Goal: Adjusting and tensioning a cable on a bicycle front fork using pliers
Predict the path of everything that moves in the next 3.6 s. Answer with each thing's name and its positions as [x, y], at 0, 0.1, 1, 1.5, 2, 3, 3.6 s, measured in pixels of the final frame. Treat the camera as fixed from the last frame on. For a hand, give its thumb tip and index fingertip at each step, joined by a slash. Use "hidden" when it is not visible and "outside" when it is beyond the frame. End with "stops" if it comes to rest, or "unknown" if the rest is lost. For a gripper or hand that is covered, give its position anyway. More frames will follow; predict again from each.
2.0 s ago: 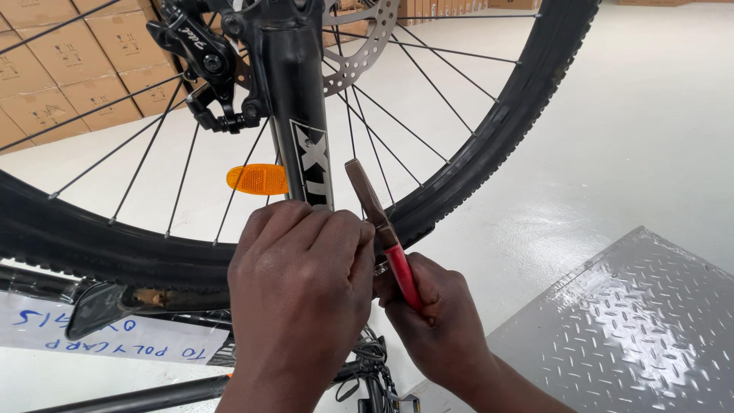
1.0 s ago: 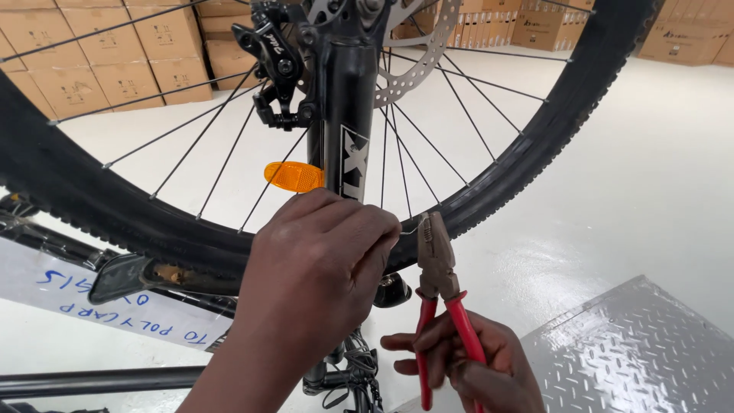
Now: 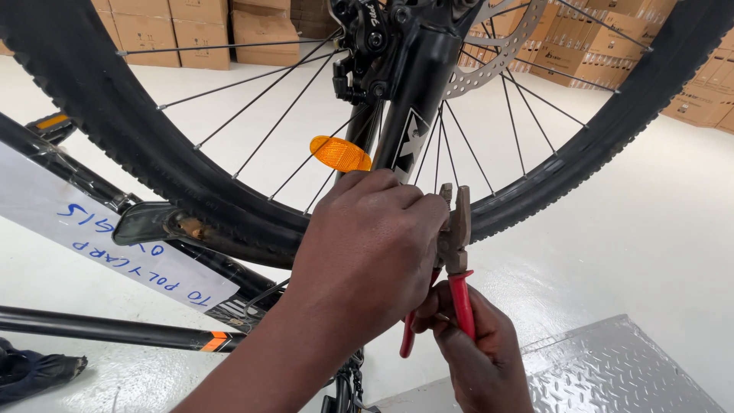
red-handled pliers: [452, 264] [452, 264] [451, 265] [450, 263] [443, 260] [434, 240] [441, 233]
left hand: [426, 239]/[424, 238] [427, 238]/[421, 240] [434, 224]/[425, 237] [434, 218]/[425, 238] [442, 204]/[429, 237] [497, 306]/[439, 273] [468, 281]/[453, 272]
right hand: [443, 335]/[423, 317] [442, 333]/[425, 320] [425, 309]/[414, 312] [421, 307]/[416, 303] [385, 312]/[408, 307] [396, 269]/[411, 279] [376, 298]/[388, 306]

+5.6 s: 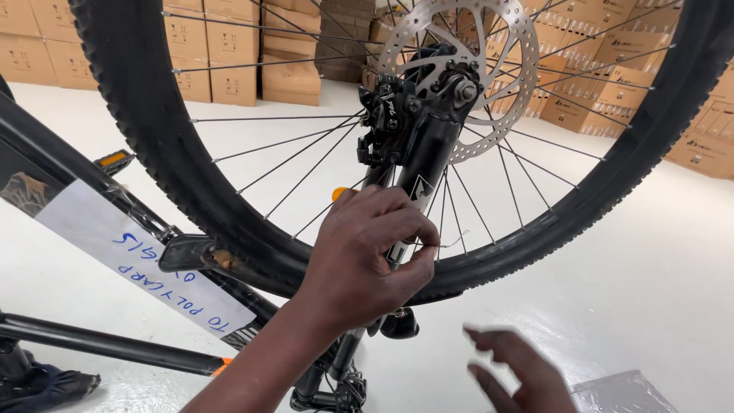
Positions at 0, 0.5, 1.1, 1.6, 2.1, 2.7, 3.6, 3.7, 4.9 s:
thin steel brake cable: [440, 245] [438, 248] [441, 236] [444, 239] [447, 256] hidden hidden [436, 263] [460, 264]
left hand: [425, 246]/[428, 250] [421, 253]/[421, 254] [437, 241]/[430, 247] [434, 239]/[433, 250] [443, 263]/[441, 267] [438, 256]/[438, 257] [441, 271]/[444, 272] [441, 270]/[447, 273] [457, 268]/[460, 264]
right hand: [475, 342]/[470, 306] [461, 246]/[461, 258] [450, 246]/[453, 250] [452, 252]/[452, 247] [460, 248]/[458, 254] [453, 251]/[461, 266] [458, 252]/[449, 260] [473, 267]/[454, 268] [474, 262]/[475, 259]

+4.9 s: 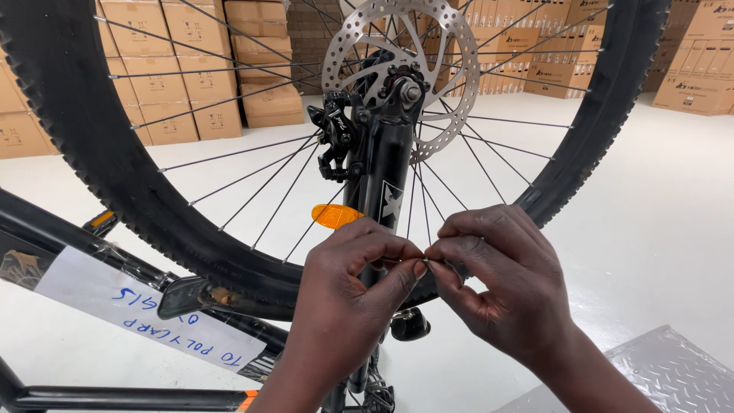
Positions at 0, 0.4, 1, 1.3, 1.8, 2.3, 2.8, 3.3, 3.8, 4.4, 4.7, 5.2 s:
thin steel brake cable: [421, 259] [421, 254] [420, 236] [420, 247] [421, 260] [423, 272] [428, 280] [433, 289] [431, 274] [428, 269] stops
left hand: [420, 264]/[422, 259] [416, 258]/[417, 253] [407, 252]/[416, 236] [408, 251]/[414, 243] [418, 265]/[422, 260] [414, 270]/[413, 269] [404, 264]/[405, 276] [427, 286]/[417, 278] [426, 279]/[415, 269] [420, 269]/[416, 263] [424, 271]/[415, 267] [423, 267]/[414, 269]
right hand: [431, 255]/[433, 252] [434, 251]/[435, 254] [435, 239]/[429, 241] [438, 261]/[434, 245] [436, 268]/[439, 264] [433, 278]/[435, 277] [432, 275]/[436, 284] [449, 290]/[440, 296] [439, 278]/[438, 270] [436, 275]/[433, 269] [438, 273]/[432, 275] [439, 276]/[442, 279]

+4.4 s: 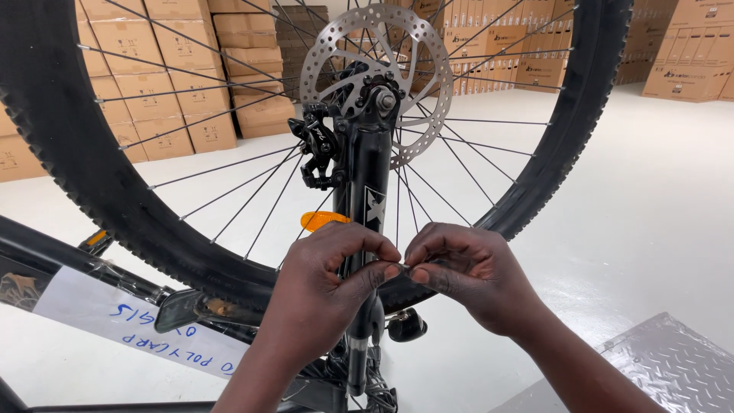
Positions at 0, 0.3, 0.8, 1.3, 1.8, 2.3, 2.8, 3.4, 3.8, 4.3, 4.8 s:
thin steel brake cable: [405, 267] [404, 268] [407, 268] [410, 258] [412, 248] [414, 251] [407, 263] [403, 263] [403, 261] [403, 270] [402, 264]
left hand: [397, 268]/[393, 262] [400, 270]/[392, 266] [401, 266]/[393, 269] [384, 289]/[389, 284] [399, 253]/[399, 249] [404, 254]/[401, 254] [401, 266]/[401, 266] [394, 267]/[392, 268] [393, 267]/[394, 268] [394, 273]/[394, 278] [394, 265]/[395, 269]
right hand: [413, 273]/[411, 268] [414, 271]/[410, 273] [419, 274]/[422, 276] [433, 270]/[424, 275] [425, 251]/[424, 255] [431, 258]/[421, 257] [423, 267]/[420, 265] [427, 270]/[413, 269] [419, 283]/[408, 255] [416, 285]/[409, 264] [410, 274]/[409, 258]

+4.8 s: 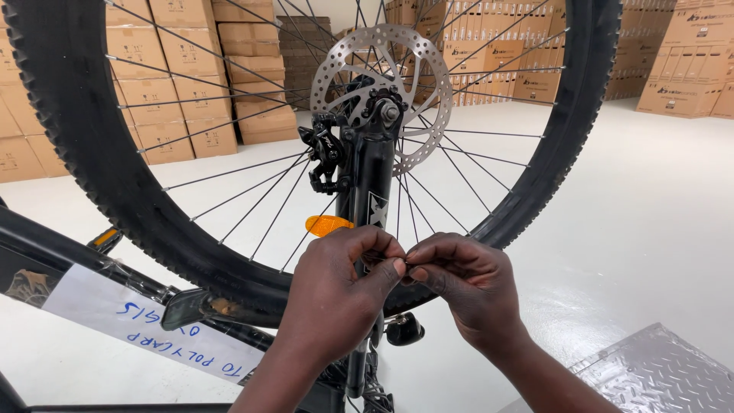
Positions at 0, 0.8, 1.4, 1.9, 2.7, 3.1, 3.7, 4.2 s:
thin steel brake cable: [406, 264] [404, 257] [401, 250] [399, 255] [420, 276] hidden hidden hidden
left hand: [399, 264]/[400, 268] [393, 265]/[404, 260] [389, 254]/[392, 250] [388, 257]/[388, 257] [410, 273]/[415, 272] [409, 279]/[420, 282] [407, 287]/[418, 290] [409, 281]/[405, 278]
right hand: [414, 274]/[413, 259] [412, 258]/[410, 253] [406, 268]/[405, 248] [406, 263]/[404, 265] [427, 280]/[423, 288] [426, 284]/[433, 294] [416, 283]/[420, 297] [415, 270]/[419, 282]

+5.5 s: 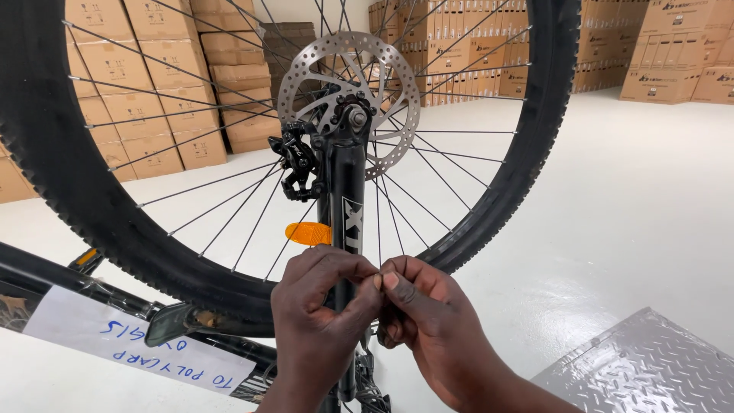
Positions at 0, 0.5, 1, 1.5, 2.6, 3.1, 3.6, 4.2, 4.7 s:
thin steel brake cable: hidden [385, 271] [388, 271] [382, 270] [389, 264] [380, 262] [382, 254] [385, 257] [387, 259]
left hand: [374, 280]/[371, 278] [376, 275]/[376, 272] [378, 279]/[374, 281] [372, 272]/[366, 269] [372, 256]/[374, 269] [367, 262]/[365, 265] [376, 256]/[373, 255] [371, 257]/[371, 257] [375, 263]/[375, 267]
right hand: [385, 275]/[384, 290] [400, 270]/[397, 280] [402, 262]/[399, 266] [399, 263]/[398, 271] [405, 264]/[400, 278] [396, 269]/[390, 280] [412, 235]/[407, 254] [405, 247]/[401, 263] [401, 241]/[401, 254]

